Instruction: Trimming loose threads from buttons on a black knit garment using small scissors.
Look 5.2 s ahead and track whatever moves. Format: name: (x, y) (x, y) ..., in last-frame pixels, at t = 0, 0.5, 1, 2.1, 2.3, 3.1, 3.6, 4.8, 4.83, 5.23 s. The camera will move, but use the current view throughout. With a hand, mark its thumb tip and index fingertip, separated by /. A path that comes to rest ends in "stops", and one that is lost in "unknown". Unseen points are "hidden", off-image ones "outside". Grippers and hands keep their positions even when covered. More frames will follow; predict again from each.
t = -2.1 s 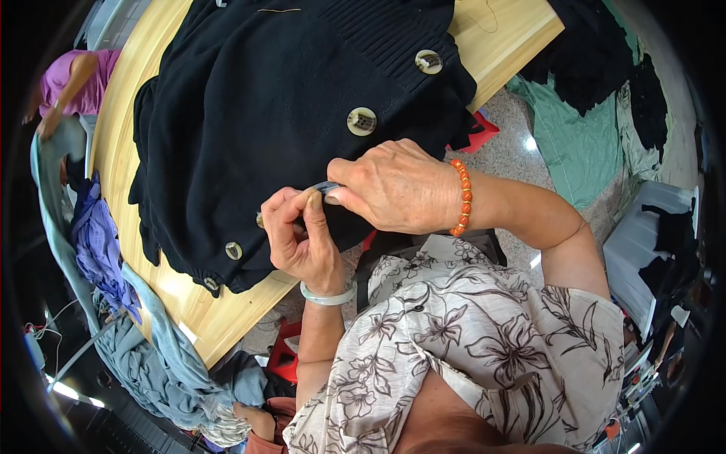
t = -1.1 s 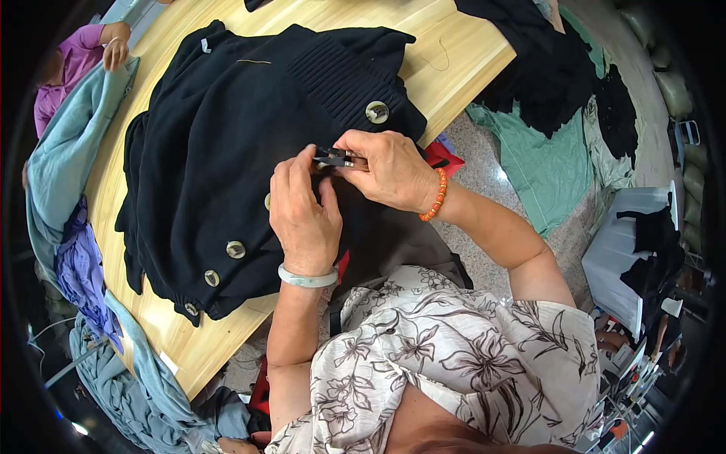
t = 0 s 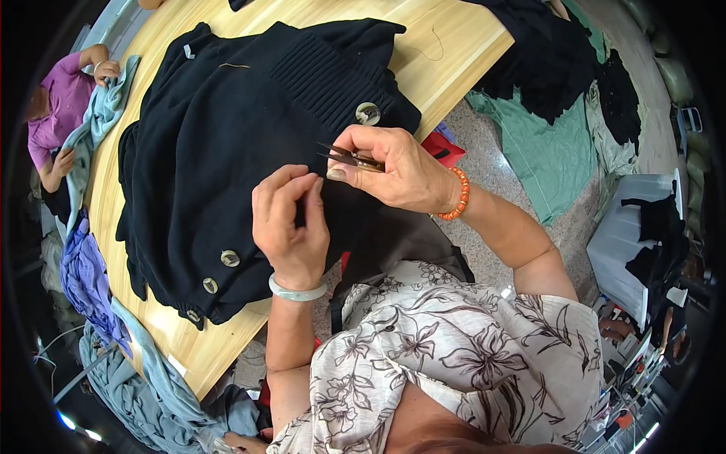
small thread snips: (354, 159) (342, 170) (343, 186) (336, 188) (336, 190) (394, 122) (393, 120) (398, 120) (398, 121) (413, 122)
left hand: (312, 183)/(309, 179) (319, 198)/(315, 198) (316, 197)/(312, 196) (315, 194)/(308, 195) (321, 196)/(315, 197) (365, 193)/(357, 175) (356, 162)/(348, 126) (358, 146)/(353, 133) (359, 146)/(354, 133) (364, 145)/(362, 136)
right hand: (335, 174)/(336, 167) (345, 186)/(356, 165) (355, 196)/(364, 179) (346, 198)/(359, 182) (345, 200)/(362, 184) (380, 133)/(376, 111) (375, 139)/(382, 129) (380, 132)/(376, 121) (381, 132)/(379, 121) (394, 136)/(394, 131)

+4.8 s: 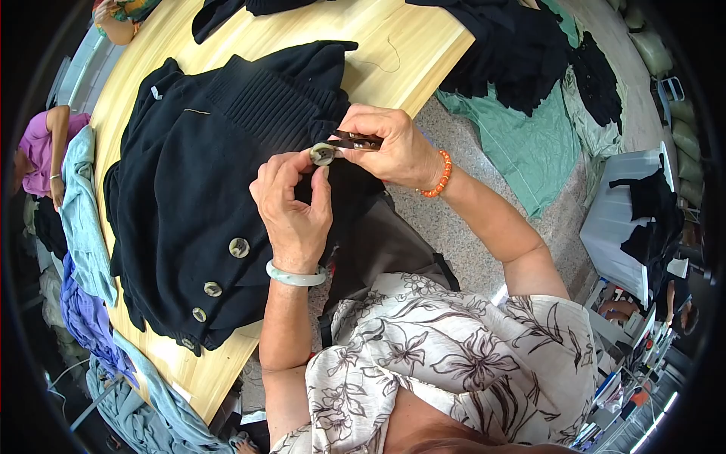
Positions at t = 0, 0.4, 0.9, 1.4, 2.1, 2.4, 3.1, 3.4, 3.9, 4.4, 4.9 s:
small thread snips: (356, 141) (372, 140) (390, 136) (348, 148) (366, 147) (368, 147) (373, 142) (377, 145) (381, 141) (390, 120) (418, 110)
black buttoned knit cardigan: (225, 187) (225, 188) (226, 190) (226, 188) (224, 190) (223, 189) (224, 187) (225, 188) (220, 206) (207, 217) (207, 217)
left hand: (321, 171)/(314, 159) (326, 169)/(321, 161) (374, 241)/(372, 239) (327, 224)/(320, 216) (329, 175)/(329, 153) (325, 178)/(324, 172) (349, 223)/(331, 240) (338, 182)/(327, 161) (349, 251)/(350, 245) (270, 302)/(264, 303) (259, 312)/(254, 316)
right hand: (340, 154)/(337, 144) (354, 157)/(354, 151) (367, 147)/(375, 147) (337, 158)/(333, 135) (351, 166)/(344, 139) (349, 168)/(343, 141) (352, 168)/(343, 141) (354, 170)/(346, 142) (361, 164)/(369, 152) (374, 137)/(376, 146) (396, 117)/(382, 123)

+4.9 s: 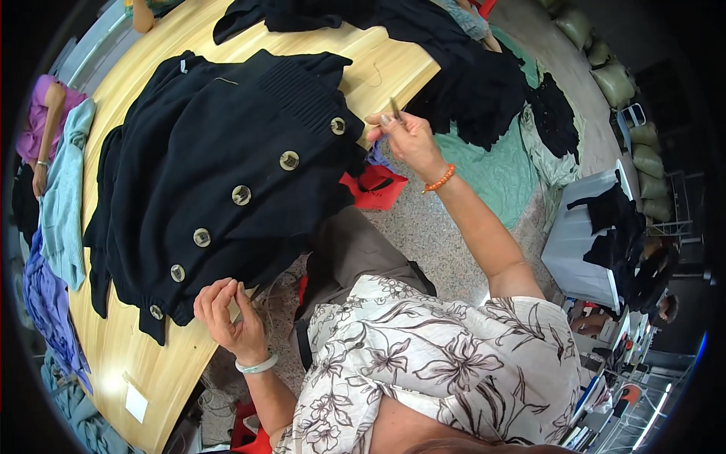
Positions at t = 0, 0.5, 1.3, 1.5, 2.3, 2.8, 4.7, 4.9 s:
small thread snips: (397, 112) (365, 119) (361, 113) (366, 104) (385, 102) (351, 119) hidden hidden
black buttoned knit cardigan: (210, 170) (210, 170) (222, 164) (224, 158) (222, 174) stops
black buttoned knit cardigan: hidden hidden hidden hidden hidden hidden (171, 111) (137, 145)
bunched black knit garment: (289, 11) (289, 11) (289, 11) (289, 11) (289, 11) (289, 11) (289, 11) (304, 17)
left hand: (239, 285)/(235, 284) (239, 282)/(235, 280) (270, 234)/(268, 223) (298, 199)/(294, 174) (292, 215)/(286, 189) (205, 282)/(168, 270) (105, 181)/(104, 152) (59, 214)/(55, 178)
right hand: (380, 116)/(367, 123) (345, 130)/(343, 132) (343, 119)/(339, 120) (346, 113)/(344, 117) (373, 98)/(363, 99) (347, 121)/(324, 106) (323, 27)/(333, 29) (325, 47)/(353, 15)

